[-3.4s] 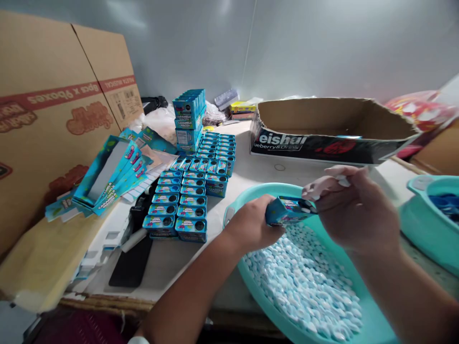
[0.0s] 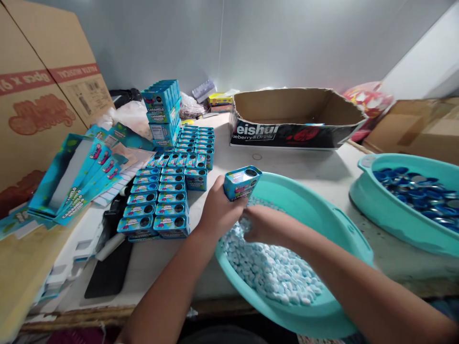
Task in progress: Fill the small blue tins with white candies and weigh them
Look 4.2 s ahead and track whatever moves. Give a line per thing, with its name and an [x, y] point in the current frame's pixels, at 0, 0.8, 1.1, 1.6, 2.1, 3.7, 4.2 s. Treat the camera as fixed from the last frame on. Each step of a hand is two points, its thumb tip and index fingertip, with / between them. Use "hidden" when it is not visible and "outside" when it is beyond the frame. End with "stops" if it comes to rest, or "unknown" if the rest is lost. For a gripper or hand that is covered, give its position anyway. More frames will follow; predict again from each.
small blue candy tin: [242, 183] [263, 208] [263, 208] [262, 208] [259, 205] [207, 170] [203, 173]
left hand: [245, 196]/[239, 185] [252, 223]/[252, 214] [254, 224]/[251, 213] [253, 224]/[251, 212] [252, 222]/[252, 209] [269, 251]/[266, 231] [272, 266]/[273, 239]
right hand: [250, 235]/[240, 227] [272, 168]/[285, 167] [273, 168]/[287, 166] [276, 171]/[290, 168] [282, 168]/[289, 168] [203, 174]/[213, 162] [204, 178]/[211, 167]

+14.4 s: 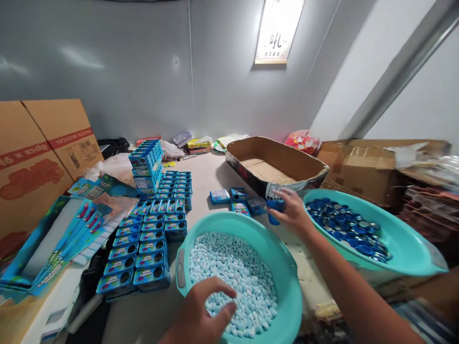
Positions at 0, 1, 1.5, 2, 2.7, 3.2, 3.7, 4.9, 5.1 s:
small blue candy tin: [275, 209] [211, 233] [209, 237] [204, 232] [215, 252] [213, 253] [212, 251] [206, 246] [205, 243]
left hand: [229, 297]/[230, 288] [211, 243]/[206, 230] [205, 247]/[204, 233] [203, 241]/[197, 227] [214, 262]/[214, 245] [213, 261]/[213, 245] [212, 258]/[213, 236] [208, 248]/[210, 233] [210, 246]/[208, 232]
right hand: [267, 208]/[269, 191] [201, 259]/[199, 259] [202, 252]/[193, 266] [217, 233]/[214, 237] [222, 212]/[222, 218] [221, 216]/[221, 222] [217, 216]/[213, 221] [207, 234]/[204, 241] [204, 235]/[198, 234]

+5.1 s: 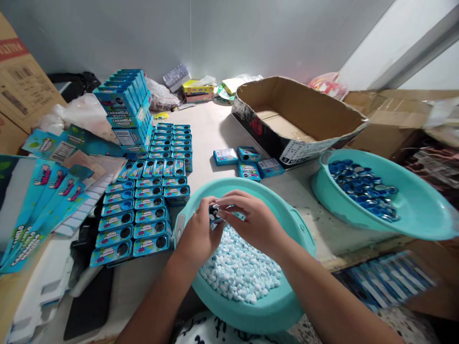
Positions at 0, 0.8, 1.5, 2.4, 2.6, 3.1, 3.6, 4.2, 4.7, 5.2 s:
small blue candy tin: [216, 213] [223, 210] [212, 199] [208, 201] [221, 213] [232, 227] [230, 231] [224, 217] [218, 218] [222, 210]
left hand: [223, 218]/[219, 202] [224, 220]/[213, 195] [211, 210]/[202, 193] [208, 210]/[199, 194] [215, 223]/[213, 203] [230, 240]/[232, 216] [229, 239]/[234, 210] [224, 226]/[221, 207] [218, 223]/[223, 203] [221, 221]/[219, 198]
right hand: [219, 209]/[211, 208] [216, 207]/[216, 191] [198, 246]/[194, 246] [234, 199]/[231, 203] [258, 186]/[256, 190] [257, 186]/[250, 199] [251, 188]/[237, 204] [234, 203]/[226, 199] [224, 212]/[215, 213] [233, 203]/[226, 195]

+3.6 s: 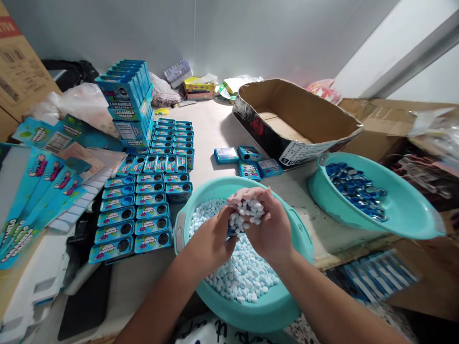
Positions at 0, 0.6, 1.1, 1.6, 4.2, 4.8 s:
small blue candy tin: [233, 228] [226, 215] [221, 215] [225, 208] [185, 202] [182, 202]
left hand: [233, 236]/[239, 208] [228, 223]/[226, 205] [222, 220]/[228, 200] [224, 219]/[223, 196] [180, 205]/[188, 202] [252, 264]/[253, 238]
right hand: [262, 184]/[246, 201] [243, 200]/[233, 196] [231, 208]/[221, 210] [240, 200]/[233, 192] unknown

